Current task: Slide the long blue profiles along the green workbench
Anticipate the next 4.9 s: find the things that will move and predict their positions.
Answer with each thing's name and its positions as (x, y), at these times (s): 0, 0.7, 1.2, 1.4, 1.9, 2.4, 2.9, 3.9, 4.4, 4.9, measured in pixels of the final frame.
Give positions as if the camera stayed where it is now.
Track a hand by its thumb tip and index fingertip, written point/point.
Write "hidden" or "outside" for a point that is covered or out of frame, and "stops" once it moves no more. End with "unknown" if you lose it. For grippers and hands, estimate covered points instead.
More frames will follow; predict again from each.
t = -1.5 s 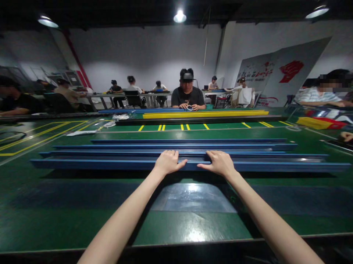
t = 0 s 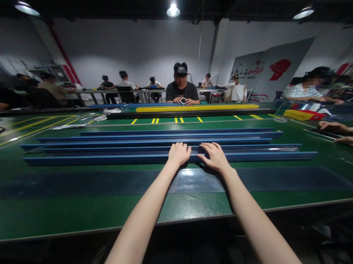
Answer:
long blue channel profile: (174, 155) (150, 157) (148, 158) (145, 158) (143, 158) (138, 159) (134, 159) (117, 159) (104, 160) (101, 159)
left hand: (190, 147)/(185, 149) (163, 142)/(164, 148) (179, 144)/(176, 148) (185, 147)/(182, 150) (184, 145)/(181, 151) (179, 145)/(178, 153) (174, 144)/(173, 150) (181, 147)/(181, 151) (170, 145)/(170, 148) (174, 142)/(172, 149)
right hand: (198, 154)/(198, 147) (198, 155)/(204, 146) (195, 156)/(203, 147) (190, 156)/(199, 147) (198, 158)/(202, 146) (199, 159)/(205, 147) (204, 158)/(207, 147) (192, 158)/(192, 151) (201, 158)/(204, 148) (199, 158)/(203, 153)

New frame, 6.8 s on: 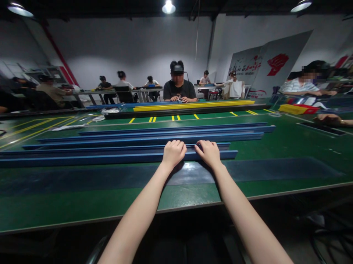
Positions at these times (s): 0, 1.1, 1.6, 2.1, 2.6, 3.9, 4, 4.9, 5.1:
long blue channel profile: (88, 158) (96, 156) (95, 157) (95, 157) stops
long clear plastic strip: (174, 175) (172, 177) (171, 175) (171, 164) (169, 158) (152, 151) (149, 151) (139, 151) (138, 150)
left hand: (184, 146)/(182, 149) (197, 160)/(193, 160) (199, 158)/(193, 160) (188, 146)/(183, 152) (181, 141)/(177, 147) (192, 155)/(196, 150) (193, 155)/(196, 150) (190, 150)/(187, 146) (188, 148)/(187, 145)
right hand: (195, 146)/(197, 146) (196, 146)/(196, 146) (197, 146)/(196, 146) (196, 146)/(197, 150) (192, 151)/(195, 152) (210, 139)/(208, 140) (204, 142)/(201, 142) (201, 145)/(200, 147) (206, 142)/(205, 146)

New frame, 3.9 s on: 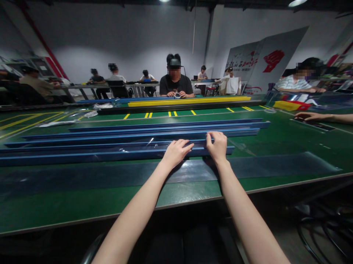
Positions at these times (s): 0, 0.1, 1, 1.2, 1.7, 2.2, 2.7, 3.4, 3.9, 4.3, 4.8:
long clear plastic strip: (149, 148) (146, 148) (135, 148) (134, 147) (126, 146) (123, 144) (118, 144) (113, 144) (110, 144) (104, 146) (102, 146)
left hand: (190, 151)/(193, 146) (191, 152)/(194, 146) (187, 147)/(184, 142) (186, 145)/(184, 142) (179, 143)/(178, 142) (183, 143)/(181, 142) (183, 143)/(181, 141) (183, 143)/(182, 142) (185, 143)/(182, 146) (188, 145)/(187, 144) (185, 143)/(182, 143)
right hand: (208, 135)/(205, 136) (202, 138)/(199, 138) (198, 142)/(197, 143) (204, 138)/(203, 142) (200, 140)/(198, 143) (213, 138)/(211, 141) (208, 137)/(206, 143) (204, 138)/(204, 143) (214, 139)/(213, 141) (198, 143)/(195, 144) (206, 140)/(204, 141)

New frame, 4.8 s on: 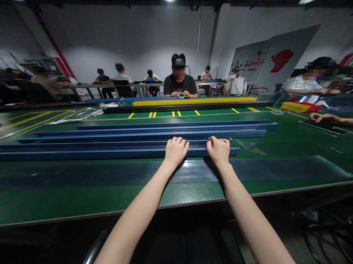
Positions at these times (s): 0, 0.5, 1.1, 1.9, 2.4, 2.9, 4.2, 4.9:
long blue channel profile: (90, 152) (90, 152) (90, 152) (91, 152) (91, 152) (91, 152) (92, 152) (100, 149)
long clear plastic strip: (108, 144) (106, 145) (102, 145) (99, 146) (96, 146) (95, 145) (93, 147) (101, 144)
left hand: (188, 143)/(186, 144) (187, 142)/(182, 145) (191, 145)/(188, 145) (191, 146)/(189, 145) (182, 139)/(178, 142) (182, 140)/(178, 145) (190, 145)/(186, 145) (203, 150)/(200, 150)
right hand: (210, 141)/(208, 142) (213, 139)/(211, 141) (201, 142)/(200, 144) (200, 141)/(199, 145) (202, 142)/(203, 146) (211, 139)/(210, 142) (205, 141)/(204, 144) (234, 138)/(230, 139)

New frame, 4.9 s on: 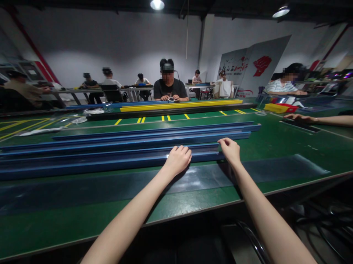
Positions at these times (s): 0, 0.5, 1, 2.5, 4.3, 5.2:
left hand: (191, 156)/(189, 155) (199, 155)/(196, 157) (197, 156)/(196, 156) (194, 156)/(189, 157) stops
right hand: (221, 141)/(217, 143) (223, 142)/(219, 148) (219, 145)/(220, 149) (219, 146)/(220, 149) (219, 149)/(220, 152) (219, 150)/(219, 152)

